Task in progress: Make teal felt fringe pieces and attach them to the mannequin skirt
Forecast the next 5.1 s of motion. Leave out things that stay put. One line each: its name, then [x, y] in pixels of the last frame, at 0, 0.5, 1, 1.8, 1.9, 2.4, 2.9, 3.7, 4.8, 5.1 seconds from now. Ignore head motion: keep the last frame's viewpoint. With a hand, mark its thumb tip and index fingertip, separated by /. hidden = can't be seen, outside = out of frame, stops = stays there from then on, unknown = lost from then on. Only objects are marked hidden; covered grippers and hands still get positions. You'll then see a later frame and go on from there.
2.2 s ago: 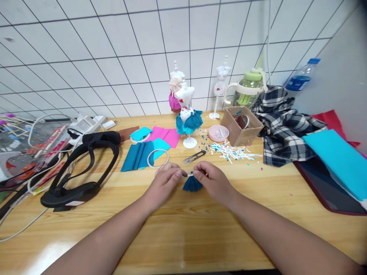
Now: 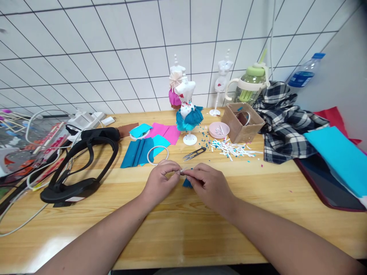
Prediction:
small white tape strip: [181, 172] [179, 172] [185, 176] [188, 171] [187, 172] [187, 174] [186, 176] [188, 177] [185, 176] [185, 176]
left hand: [178, 172]/[183, 175] [178, 169]/[184, 173] [183, 175]/[186, 181] [186, 175]/[189, 178] [185, 175]/[187, 179] [187, 179]/[190, 181] [185, 177]/[186, 182] [186, 179]/[190, 182] [184, 177]/[188, 179] [183, 178]/[187, 181]
right hand: [190, 178]/[181, 173] [193, 175]/[188, 172] [191, 177]/[187, 165] [192, 172]/[189, 167] [191, 174]/[188, 170] [191, 178]/[190, 178] [190, 177]/[188, 176] [192, 179]/[191, 179] [190, 177]/[188, 177] [190, 179]/[187, 177]

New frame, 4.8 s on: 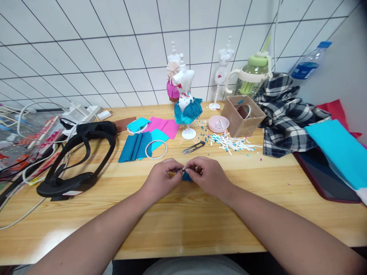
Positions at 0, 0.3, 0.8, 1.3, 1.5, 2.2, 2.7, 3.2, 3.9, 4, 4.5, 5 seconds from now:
right hand: [188, 171]/[186, 171] [188, 172]/[185, 170] [190, 172]/[187, 171] [188, 172]/[186, 172] [189, 172]/[186, 170] [187, 171]/[186, 172] [187, 170]/[184, 171] [188, 170]/[184, 168] [188, 171]/[182, 166] [189, 171]/[183, 166] [189, 172]/[182, 164] [189, 171]/[184, 169]

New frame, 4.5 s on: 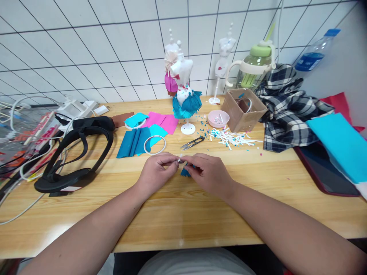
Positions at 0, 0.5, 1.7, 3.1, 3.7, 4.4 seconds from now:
teal pleated fringe piece: [186, 172] [186, 172] [186, 172] [187, 171] [187, 169] [183, 164]
right hand: [188, 167]/[180, 160] [187, 166]/[183, 164] [199, 154]/[200, 154] [185, 165]/[184, 163] [194, 166]/[192, 138] [191, 164]/[187, 139]

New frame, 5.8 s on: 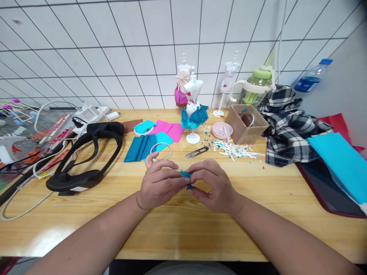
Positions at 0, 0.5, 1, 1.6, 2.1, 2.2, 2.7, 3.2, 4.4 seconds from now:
teal pleated fringe piece: [187, 176] [183, 178] [185, 177] [188, 174] [190, 176] [189, 177] [187, 171] [188, 167] [184, 173]
left hand: [185, 180]/[188, 182] [183, 182]/[188, 189] [183, 179]/[185, 184] [188, 174]/[186, 174] [187, 170]/[188, 175] [185, 167]/[187, 175] [184, 175]/[189, 162] [184, 166]/[187, 158] [183, 161]/[185, 166]
right hand: [189, 189]/[190, 183] [188, 191]/[188, 183] [191, 185]/[190, 182] [190, 180]/[190, 174] [194, 170]/[192, 171] [195, 171]/[192, 173] [196, 167]/[193, 170] [195, 172]/[189, 166] [191, 171]/[189, 163]

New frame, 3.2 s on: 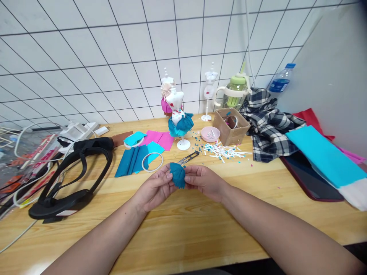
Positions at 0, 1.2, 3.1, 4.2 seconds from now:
teal pleated fringe piece: [178, 175] [175, 182] [182, 135] [192, 127]
white mini mannequin with teal skirt: [179, 118] [179, 118] [181, 115] [195, 120]
left hand: [174, 175]/[177, 166] [173, 169]/[175, 174] [188, 144]/[188, 144] [190, 146]/[192, 148]
right hand: [184, 179]/[180, 174] [181, 179]/[180, 171] [187, 132]/[185, 133] [202, 121]/[201, 124]

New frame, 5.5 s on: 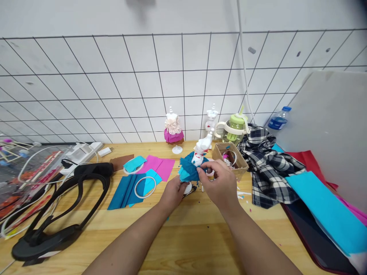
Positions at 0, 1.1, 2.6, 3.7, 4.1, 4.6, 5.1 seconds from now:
white mini mannequin with teal skirt: [197, 160] [198, 161] [194, 157] [175, 153] [177, 156] [182, 160] [181, 158]
left hand: [188, 182]/[191, 183] [188, 183]/[192, 183] [193, 186]/[193, 189] [186, 179]/[185, 182] [185, 180]/[184, 184] [184, 182]/[184, 187] [184, 181]/[183, 188]
right hand: [201, 168]/[201, 169] [203, 165]/[204, 168] [200, 169]/[202, 166] [192, 172]/[190, 172] [192, 173]/[192, 172] [197, 169]/[200, 176] [195, 169]/[200, 179]

